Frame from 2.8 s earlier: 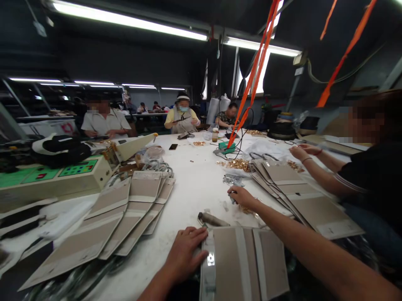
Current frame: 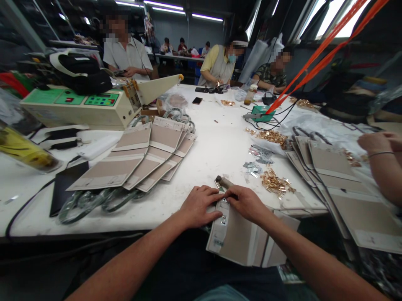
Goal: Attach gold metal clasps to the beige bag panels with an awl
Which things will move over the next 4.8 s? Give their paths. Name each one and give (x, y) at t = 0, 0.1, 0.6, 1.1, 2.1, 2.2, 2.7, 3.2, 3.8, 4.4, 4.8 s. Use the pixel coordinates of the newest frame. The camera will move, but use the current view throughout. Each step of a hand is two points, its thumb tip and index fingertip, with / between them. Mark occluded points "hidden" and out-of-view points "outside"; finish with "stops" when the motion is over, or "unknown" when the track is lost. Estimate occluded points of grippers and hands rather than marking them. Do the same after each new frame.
awl with a wrapped handle: (226, 184) (226, 184) (226, 184) (226, 184) (241, 196) (240, 196) (239, 193) (236, 189) (231, 190) (234, 195) (232, 188)
left hand: (221, 215)/(227, 195) (221, 215)/(225, 196) (220, 199)/(220, 188) (224, 198)/(217, 201) stops
right hand: (228, 198)/(225, 199) (228, 199)/(227, 200) (229, 202)/(227, 202) (231, 198)/(230, 198) (253, 172)/(252, 186) (253, 172)/(252, 186) (243, 174)/(244, 189) (228, 176)/(234, 191) (218, 176)/(226, 193) (231, 182)/(238, 196) (221, 181)/(230, 192)

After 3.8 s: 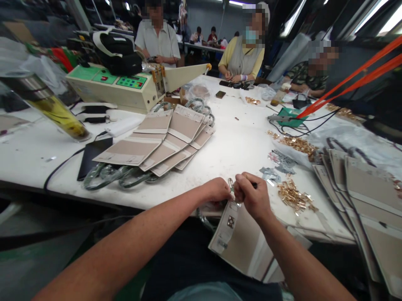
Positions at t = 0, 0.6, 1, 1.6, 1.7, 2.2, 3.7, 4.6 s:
beige and green bag panel with handles: (255, 246) (255, 245) (256, 241) (253, 240) (253, 240) (263, 222) (178, 205) (204, 180)
awl with a wrapped handle: (247, 189) (251, 195) (248, 187) (263, 180) stops
small silver backing plate: hidden hidden (237, 199) (237, 200) (240, 200) (267, 171) hidden hidden
left hand: (232, 196)/(228, 199) (231, 196)/(228, 197) (232, 196)/(229, 198) (240, 198)/(230, 197) (238, 193)/(231, 191) (228, 179)/(231, 175) unknown
right hand: (236, 172)/(241, 191) (251, 180)/(254, 197) (237, 178)/(244, 191) (255, 210)/(253, 207) (262, 213)/(259, 215) (296, 194)/(285, 193) (158, 262)/(165, 225) unknown

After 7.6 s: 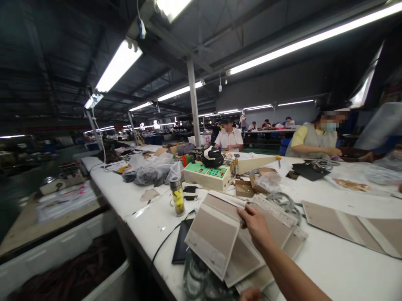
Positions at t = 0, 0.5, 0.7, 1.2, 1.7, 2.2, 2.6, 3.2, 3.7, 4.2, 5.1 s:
beige and green bag panel with handles: (217, 230) (251, 270) outside outside outside outside outside outside outside outside outside

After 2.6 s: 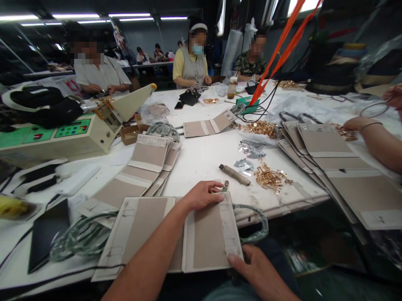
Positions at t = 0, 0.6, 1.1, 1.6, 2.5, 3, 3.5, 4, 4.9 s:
beige and green bag panel with handles: (170, 234) (173, 250) (174, 251) (172, 250) (173, 259) (172, 287) (182, 300) stops
gold metal clasp: hidden hidden hidden hidden (223, 214) (221, 230) (218, 257) (228, 293) outside
left hand: (225, 200)/(224, 188) (224, 208)/(224, 195) (220, 205)/(224, 196) (216, 211)/(223, 198) (206, 266)/(219, 235) (210, 287)/(224, 271) outside outside outside
right hand: (229, 254)/(225, 263) (234, 271)/(226, 273) (230, 212)/(227, 201) (224, 209)/(223, 202) (224, 219)/(221, 210) (222, 205)/(220, 203) (219, 255)/(215, 258) outside (239, 289)/(230, 281)

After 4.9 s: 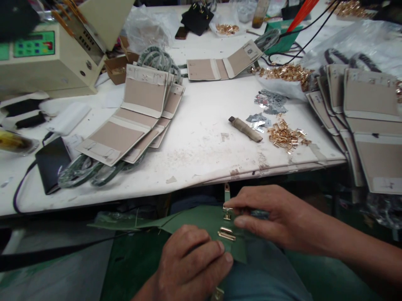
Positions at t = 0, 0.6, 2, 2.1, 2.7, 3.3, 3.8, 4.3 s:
beige and green bag panel with handles: (179, 227) (175, 201) (179, 200) (179, 196) (178, 183) (177, 197) (179, 203) (178, 204)
gold metal clasp: (227, 234) (213, 172) hidden hidden hidden hidden hidden hidden
small silver backing plate: hidden hidden hidden hidden hidden (254, 129) (255, 125) (219, 165)
left hand: (223, 265)/(230, 261) (214, 177)/(222, 173) (213, 178)/(219, 163) (212, 178)/(219, 163) (208, 174)/(219, 162) (211, 177)/(217, 162) (215, 179)/(217, 162) (215, 179)/(217, 162)
right hand: (238, 223)/(229, 216) (230, 183)/(233, 188) (230, 170)/(223, 160) (231, 171)/(223, 161) (226, 170)/(221, 163) (260, 128)/(257, 130) (255, 130)/(252, 130) (222, 165)/(219, 167)

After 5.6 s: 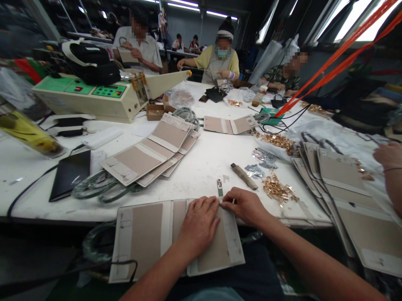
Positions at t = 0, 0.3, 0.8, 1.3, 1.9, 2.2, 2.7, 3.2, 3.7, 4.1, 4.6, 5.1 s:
beige and green bag panel with handles: (178, 238) (178, 237) (178, 239) (179, 239) (180, 237) (180, 236) (180, 237) (180, 236) (179, 239) (178, 218) (176, 210) (176, 222)
left hand: (217, 218)/(221, 201) (216, 217)/(220, 201) (220, 211)/(224, 200) (221, 207)/(224, 204) (222, 207)/(225, 204) (222, 206)/(225, 202) (222, 206)/(225, 203) (222, 206)/(225, 205) (222, 205)/(225, 203) stops
right hand: (223, 203)/(223, 204) (223, 204)/(222, 206) (225, 211)/(223, 204) (228, 211)/(226, 205) (229, 208)/(230, 208) (229, 206)/(230, 206) (227, 210)/(226, 204) (228, 208)/(227, 205) (229, 205)/(228, 205) (244, 191)/(242, 189) (267, 164)/(268, 166) (268, 165)/(267, 164)

